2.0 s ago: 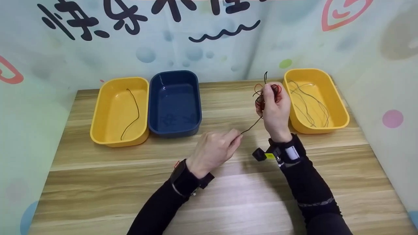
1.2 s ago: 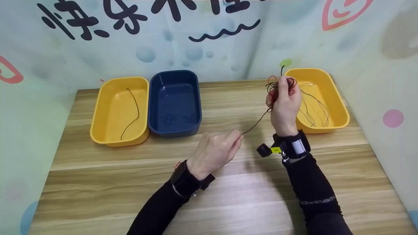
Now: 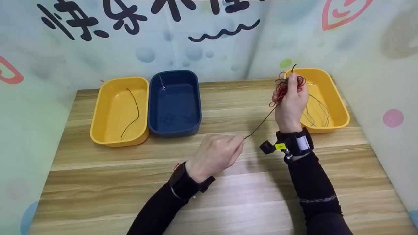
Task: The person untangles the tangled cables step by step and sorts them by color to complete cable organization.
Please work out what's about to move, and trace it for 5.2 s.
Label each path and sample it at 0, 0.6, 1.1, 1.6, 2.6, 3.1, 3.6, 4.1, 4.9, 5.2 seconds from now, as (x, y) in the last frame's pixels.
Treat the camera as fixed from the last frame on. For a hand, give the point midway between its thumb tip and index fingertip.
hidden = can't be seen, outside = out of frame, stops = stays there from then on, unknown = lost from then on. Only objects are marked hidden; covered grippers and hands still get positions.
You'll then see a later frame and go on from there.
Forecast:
tangled bundle of red and black cables: (288, 87) (292, 85) (294, 85) (296, 85) (312, 82) (309, 81) (307, 80) stops
thin black cable: (261, 124) (260, 121) (260, 121) (260, 120) (250, 119) (232, 108) (180, 91) (123, 82) (118, 104) (134, 107)
left hand: (237, 140) (234, 139) (233, 139) (231, 139) (226, 141) (211, 128) (170, 106) (118, 98) (117, 108) (125, 115)
right hand: (289, 71) (293, 70) (295, 69) (298, 69) (316, 67) (313, 65) (309, 65) stops

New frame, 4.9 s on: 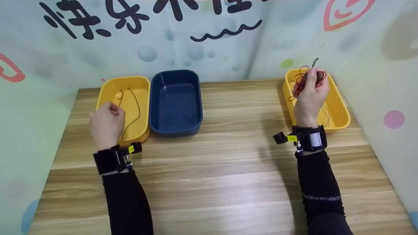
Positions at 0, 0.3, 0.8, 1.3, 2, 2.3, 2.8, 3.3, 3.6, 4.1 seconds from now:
tangled bundle of red and black cables: (308, 80) (307, 80) (307, 80) (306, 80) (301, 83) (287, 91) (267, 107) (247, 117) stops
thin black cable: (120, 102) (136, 106) (142, 108) (143, 112) stops
left hand: (118, 107) (126, 114) (136, 120) (136, 118) (137, 96) (154, 89) (206, 105) (237, 125) stops
right hand: (309, 66) (308, 67) (308, 66) (308, 67) (301, 69) (286, 76) (264, 93) (244, 104) (239, 106) (236, 109)

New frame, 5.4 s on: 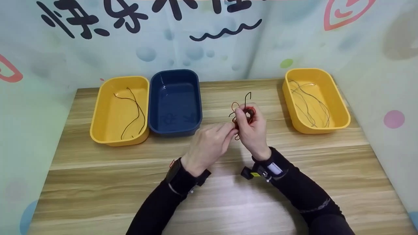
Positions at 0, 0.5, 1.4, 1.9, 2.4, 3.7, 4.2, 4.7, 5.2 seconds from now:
tangled bundle of red and black cables: (244, 117) (246, 115) (265, 103) (269, 100) (272, 97) (275, 95) (275, 95) (277, 93) (281, 91)
thin red cable: hidden hidden (240, 118) (243, 119) (247, 120) (252, 124) (249, 120) (242, 116) (241, 113)
left hand: (233, 127) (234, 129) (223, 126) (224, 129) (226, 134) (225, 142) (217, 138) (211, 131) (207, 127)
right hand: (236, 106) (240, 103) (259, 88) (263, 86) (268, 82) (272, 79) (271, 78) (273, 77) (277, 75)

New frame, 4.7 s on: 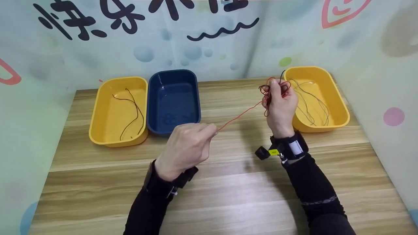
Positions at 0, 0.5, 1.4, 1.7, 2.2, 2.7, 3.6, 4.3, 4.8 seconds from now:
tangled bundle of red and black cables: (274, 92) (279, 90) (308, 83) (307, 83) (301, 83) (293, 85) (288, 87) stops
thin red cable: (239, 116) (238, 112) (189, 92) (172, 82) (160, 87) (173, 102) (177, 109) stops
left hand: (208, 131) (205, 127) (161, 102) (141, 95) (138, 94) (158, 102) (164, 113) stops
right hand: (270, 76) (275, 74) (306, 67) (305, 67) (298, 69) (290, 72) (284, 74) stops

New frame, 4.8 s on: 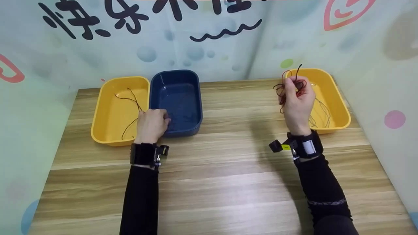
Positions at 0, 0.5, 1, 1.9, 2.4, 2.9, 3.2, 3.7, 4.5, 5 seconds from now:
tangled bundle of red and black cables: (290, 87) (288, 89) (275, 98) (241, 123) (239, 123) (240, 122) (239, 122) (240, 119) (244, 116) (257, 107)
thin black cable: hidden hidden hidden hidden hidden (226, 123) (223, 124) (225, 127) (223, 122) (224, 115)
left hand: (167, 115) (170, 107) (186, 99) (229, 119) (228, 121) (222, 115) (216, 113) (220, 117) (209, 110) (203, 105)
right hand: (285, 76) (283, 76) (268, 86) (232, 115) (228, 117) (228, 120) (229, 120) (230, 117) (236, 110) (249, 97)

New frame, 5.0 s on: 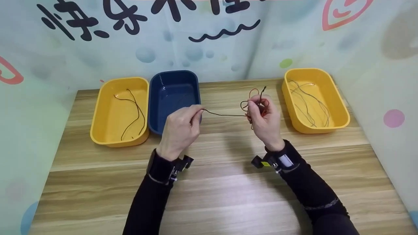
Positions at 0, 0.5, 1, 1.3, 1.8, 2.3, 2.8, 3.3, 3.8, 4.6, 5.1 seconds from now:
tangled bundle of red and black cables: (256, 107) (260, 105) (262, 105) (263, 104) (268, 102) (274, 98) (279, 95) (282, 93) (288, 90) (295, 88) (295, 87)
thin black cable: (223, 115) (226, 114) (225, 113) (226, 112) (228, 109) (236, 110) (246, 114) (249, 113) (246, 110) (233, 104) (208, 96)
left hand: (202, 105) (202, 105) (200, 104) (199, 103) (199, 104) (208, 112) (221, 124) (218, 125) (211, 121) (193, 111) (175, 103)
right hand: (248, 97) (253, 94) (256, 93) (257, 93) (262, 90) (270, 84) (276, 79) (281, 77) (287, 76) (295, 74) (294, 72)

